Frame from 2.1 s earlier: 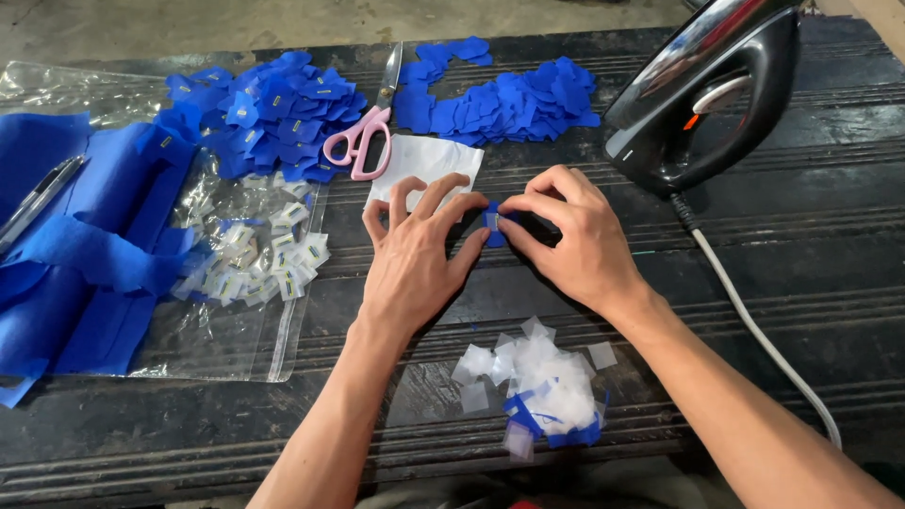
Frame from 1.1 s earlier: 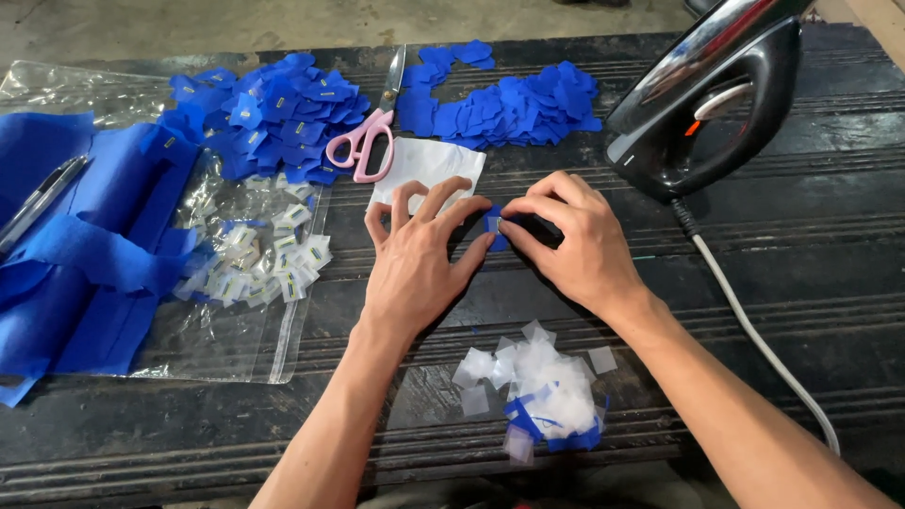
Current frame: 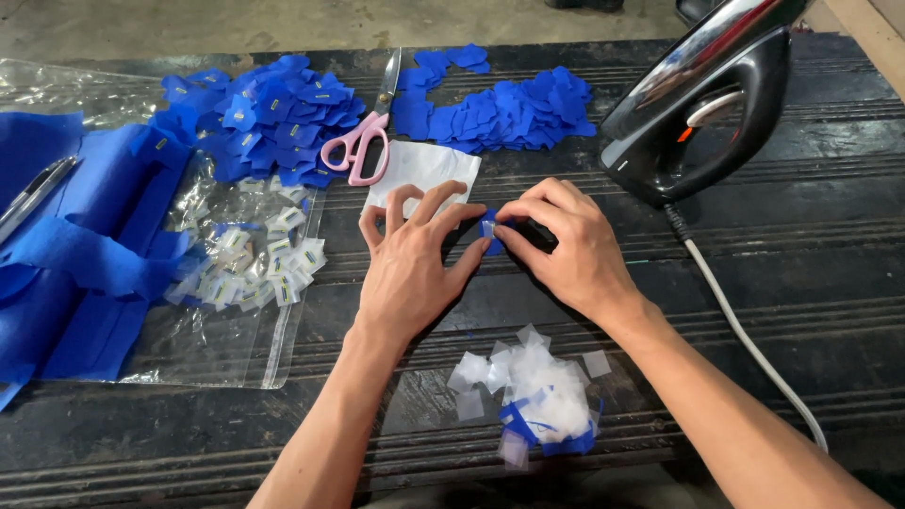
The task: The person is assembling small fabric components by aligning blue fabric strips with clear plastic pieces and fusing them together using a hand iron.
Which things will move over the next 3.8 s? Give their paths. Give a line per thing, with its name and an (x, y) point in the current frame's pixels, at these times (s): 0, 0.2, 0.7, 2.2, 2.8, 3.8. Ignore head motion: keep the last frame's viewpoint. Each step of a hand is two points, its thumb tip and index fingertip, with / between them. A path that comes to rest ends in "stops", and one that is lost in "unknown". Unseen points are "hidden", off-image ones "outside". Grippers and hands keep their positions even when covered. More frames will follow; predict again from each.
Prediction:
clear plastic backing square: (489, 229) (490, 229) (489, 228) (505, 290) stops
left hand: (481, 245)/(480, 216) (482, 246)/(481, 216) (482, 246)/(481, 215) (490, 250)/(500, 225) (499, 242)/(486, 175) (500, 228)/(491, 217)
right hand: (497, 226)/(497, 218) (498, 226)/(498, 217) (498, 227)/(498, 218) (501, 239)/(502, 195) (498, 230)/(503, 190) (504, 223)/(506, 207)

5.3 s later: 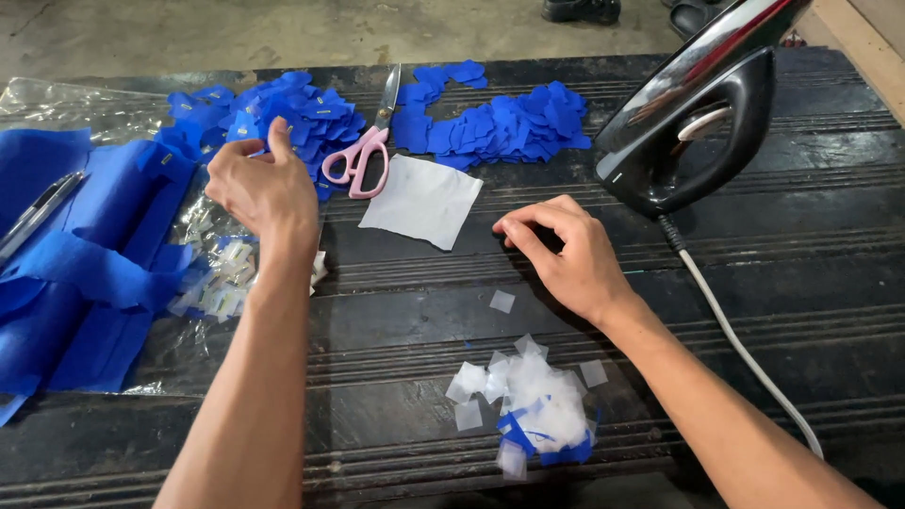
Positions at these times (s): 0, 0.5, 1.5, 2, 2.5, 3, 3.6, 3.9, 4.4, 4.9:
plain blue fabric piece: hidden hidden (521, 175) (517, 188) (513, 202) (509, 217) (500, 232) stops
left hand: (282, 128)/(262, 148) (460, 215)/(458, 214) (455, 214)/(454, 215) (455, 213)/(452, 213) (454, 212)/(453, 212) (456, 212)/(453, 214) (460, 219)/(451, 216) (454, 210)/(452, 204) (335, 262)/(315, 254) (338, 254)/(336, 225)
right hand: (504, 222)/(499, 231) (508, 216)/(498, 199) (524, 210)/(519, 196) (520, 176)/(519, 163) (518, 182)/(516, 163) (514, 229)/(510, 230) (517, 231)/(515, 218) stops

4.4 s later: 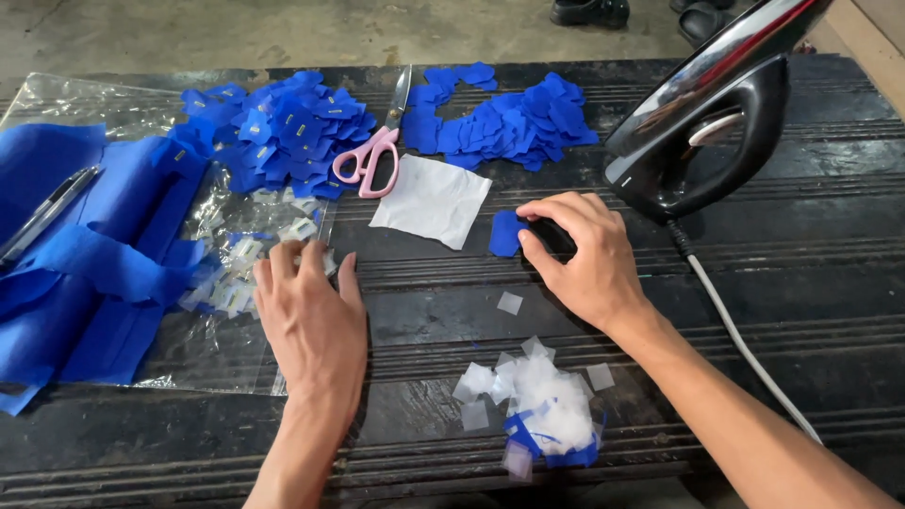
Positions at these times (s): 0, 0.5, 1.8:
left hand: (345, 261)/(325, 252) (348, 253)/(347, 224) (348, 228)/(335, 196)

